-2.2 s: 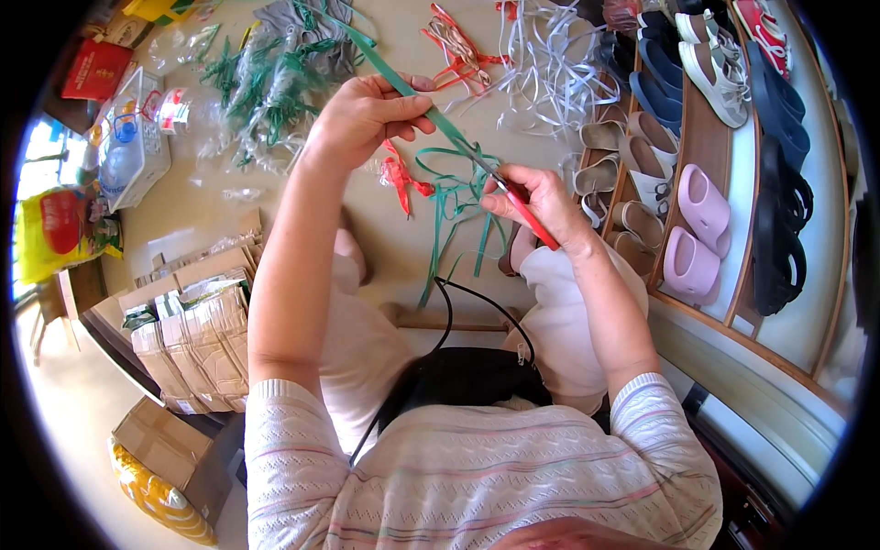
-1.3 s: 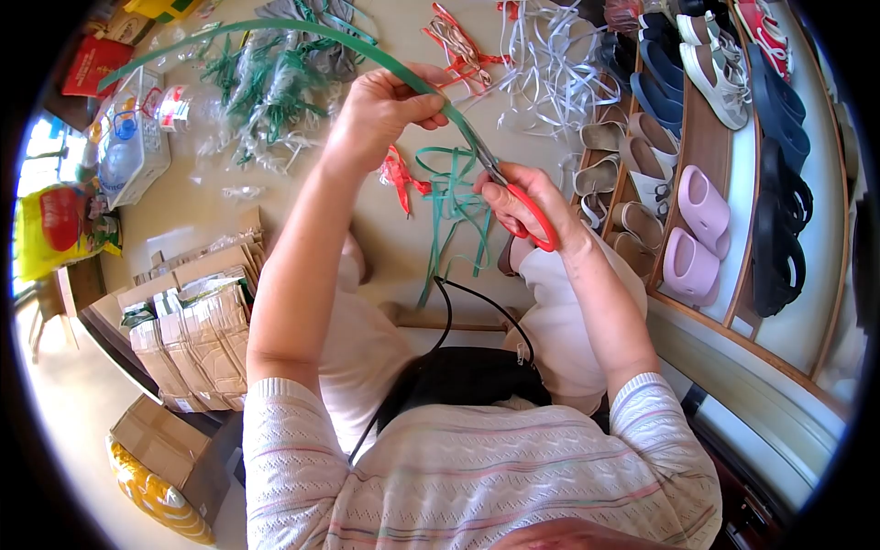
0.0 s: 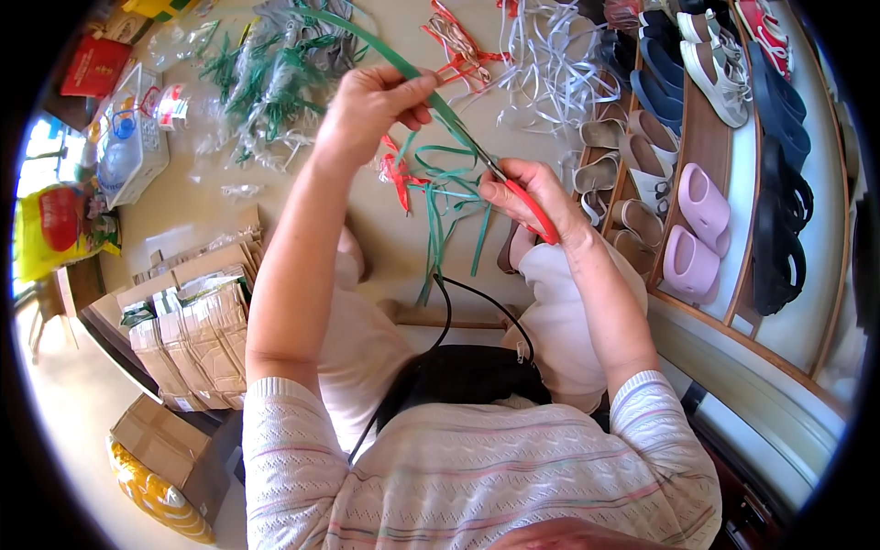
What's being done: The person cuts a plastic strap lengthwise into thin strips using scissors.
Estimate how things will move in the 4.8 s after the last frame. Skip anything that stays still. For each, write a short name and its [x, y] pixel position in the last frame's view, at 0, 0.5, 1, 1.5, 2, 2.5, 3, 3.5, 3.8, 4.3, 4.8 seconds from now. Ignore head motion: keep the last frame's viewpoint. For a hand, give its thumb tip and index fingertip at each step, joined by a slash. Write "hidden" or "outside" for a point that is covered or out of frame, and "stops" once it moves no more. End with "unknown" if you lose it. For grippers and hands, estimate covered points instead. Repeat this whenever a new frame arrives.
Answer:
green plastic strap: [440, 106] [441, 107] [445, 109] [443, 109] [445, 109] [449, 113] [453, 116] [453, 118] [457, 121] [460, 124] [463, 130]
left hand: [431, 85]/[433, 84] [429, 78]/[431, 82] [428, 77]/[432, 87] [425, 75]/[423, 87] [419, 67]/[418, 78] [422, 70]/[421, 80] [433, 75]/[426, 87] [417, 67]/[406, 76] [427, 72]/[416, 80] [428, 69]/[421, 73] [438, 77]/[436, 76]

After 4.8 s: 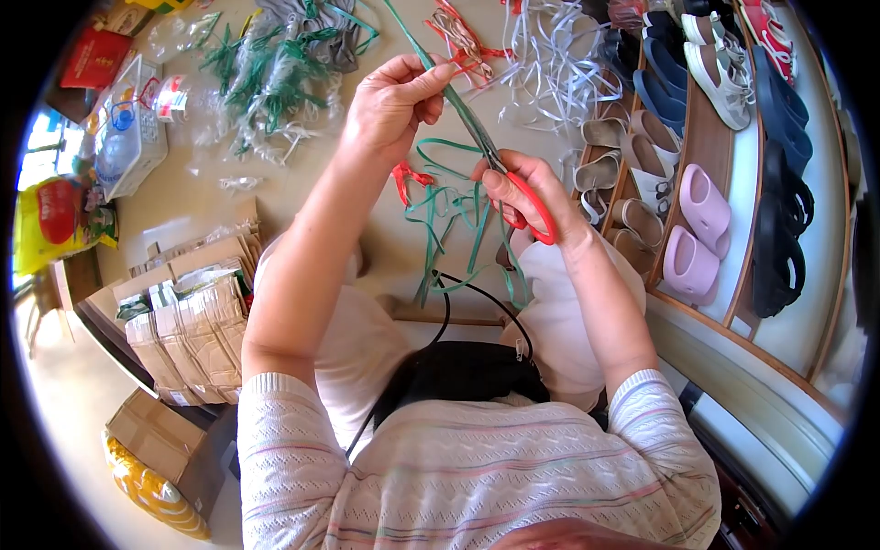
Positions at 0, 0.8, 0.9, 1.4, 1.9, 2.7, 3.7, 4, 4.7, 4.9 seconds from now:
red-handled scissors: [506, 172] [506, 176] [505, 175] [507, 174] [510, 167] [513, 162] [510, 158] [510, 156] [541, 137] [573, 133]
green plastic strap: [467, 124] [470, 128] [470, 130] [474, 133] [483, 135] [492, 142] [498, 143] [505, 144] [530, 175] [470, 188]
left hand: [444, 69]/[442, 68] [435, 59]/[431, 63] [435, 61]/[430, 66] [432, 59]/[426, 71] [458, 75]/[455, 90] [460, 79]/[457, 80] [482, 103]/[480, 105] [495, 114]/[494, 116] [488, 106]/[489, 105] [469, 142]/[463, 135]
right hand: [486, 175]/[477, 184] [485, 177]/[479, 187] [485, 178]/[477, 187] [484, 178]/[480, 185] [487, 169]/[484, 180] [491, 165]/[485, 174] [490, 148]/[482, 163] [501, 139]/[484, 157] [519, 134]/[515, 141] [541, 128]/[557, 123]

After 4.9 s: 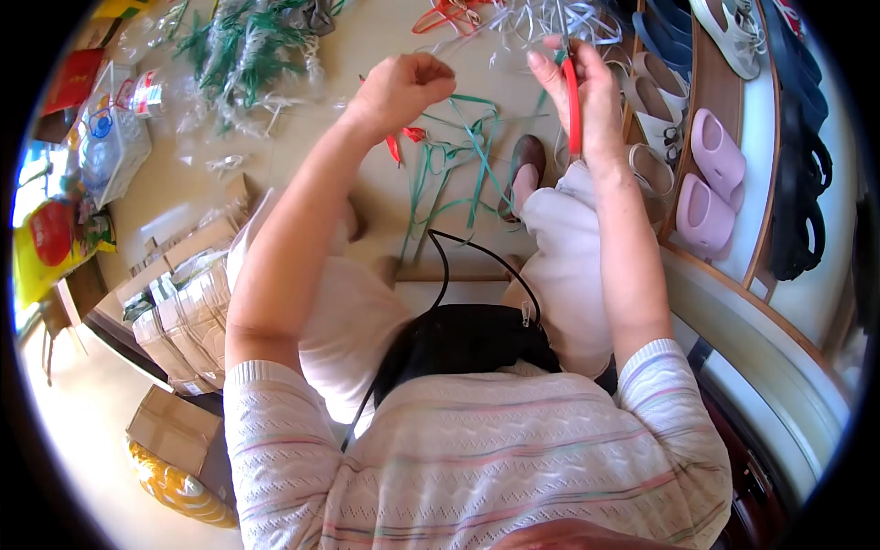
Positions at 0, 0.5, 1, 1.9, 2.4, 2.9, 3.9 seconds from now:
red-handled scissors: [568, 66] [599, 88] [594, 112] [809, 154] hidden hidden [572, 45]
green plastic strap: [465, 144] [465, 144] [464, 129] [467, 422] [328, 36] outside outside
left hand: [449, 83]/[444, 78] [396, 111]/[396, 107] [428, 116]/[428, 115] [428, 305]/[434, 281] unknown
right hand: [529, 60]/[549, 57] [568, 80]/[579, 70] [566, 107]/[573, 97] unknown

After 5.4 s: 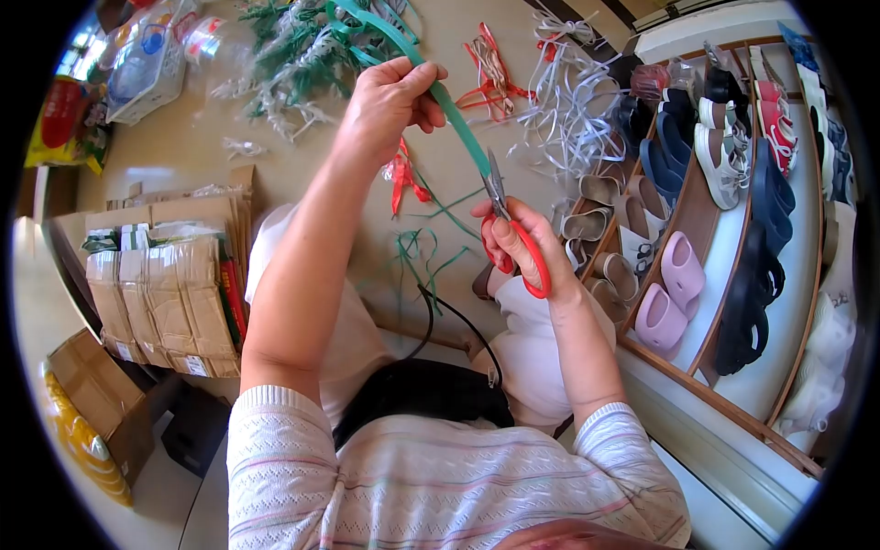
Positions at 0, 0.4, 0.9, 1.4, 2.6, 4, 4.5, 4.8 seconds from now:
green plastic strap: [443, 99] [442, 97] [445, 98] [448, 100] [460, 108] [459, 111] [465, 116] [464, 117]
left hand: [434, 64]/[443, 77] [437, 65]/[446, 79] [440, 69]/[450, 83] [448, 75]/[455, 89] [467, 94]/[464, 106] [459, 92]/[451, 104] [465, 99]/[461, 107] [465, 100]/[457, 108]
right hand: [497, 223]/[478, 218] [490, 223]/[476, 219] [488, 222]/[477, 220] [485, 220]/[476, 222] [486, 215]/[481, 214] [488, 216]/[479, 217] [486, 210]/[480, 218] [481, 210]/[478, 214]

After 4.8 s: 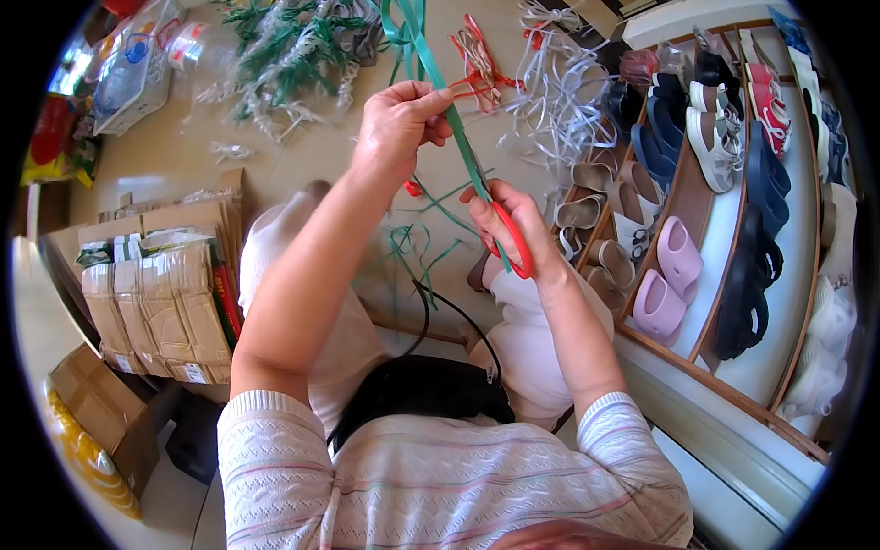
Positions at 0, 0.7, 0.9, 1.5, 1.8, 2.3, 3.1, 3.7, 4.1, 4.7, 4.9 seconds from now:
green plastic strap: [448, 107] [434, 97] [451, 112] [450, 110] [445, 104] [447, 108] [455, 111] [462, 119] [464, 122] [459, 119] [455, 116]
left hand: [449, 90]/[441, 99] [435, 76]/[425, 85] [454, 95]/[443, 103] [452, 89]/[441, 96] [450, 83]/[445, 96] [440, 76]/[434, 92] [448, 87]/[440, 101] [448, 93]/[448, 102] [458, 105]/[459, 114] [449, 86]/[451, 94] [441, 80]/[435, 88]

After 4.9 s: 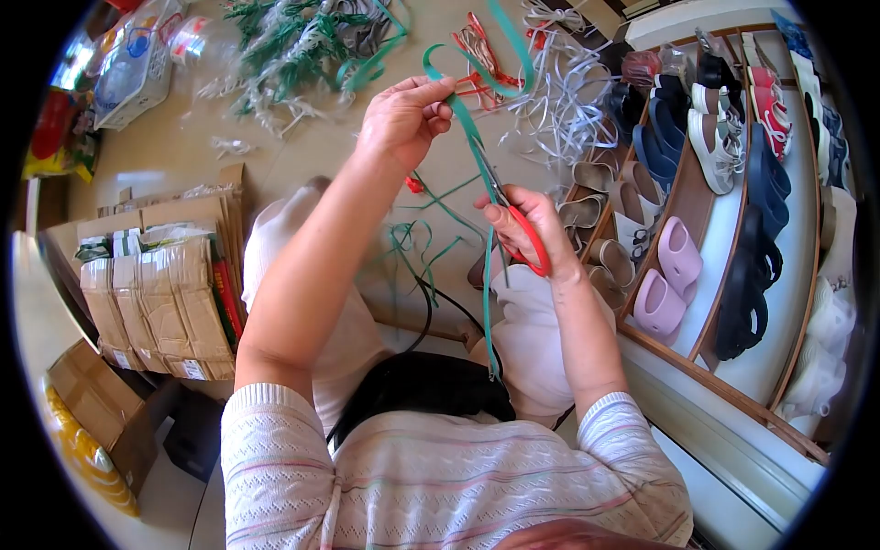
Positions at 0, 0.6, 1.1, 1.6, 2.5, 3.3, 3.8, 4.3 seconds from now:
red-handled scissors: [507, 206] [510, 200] [522, 200] [511, 218] [536, 218] [518, 229] [515, 230] [501, 231]
green plastic strap: [462, 113] [475, 115] [501, 144] [482, 132] [494, 151] [469, 169] [453, 169] [448, 182]
left hand: [449, 77]/[442, 84] [465, 86]/[457, 92] [493, 123]/[483, 126] [417, 84]/[418, 72] [478, 140]/[469, 154] [460, 158]/[444, 164] [431, 167]/[429, 163] [425, 183]/[431, 174]
right hand: [486, 209]/[480, 209] [493, 198]/[481, 201] [498, 198]/[495, 201] [495, 225]/[487, 224] [535, 231]/[509, 224] [501, 243]/[490, 231] [496, 249]/[490, 233] [482, 250]/[482, 239]

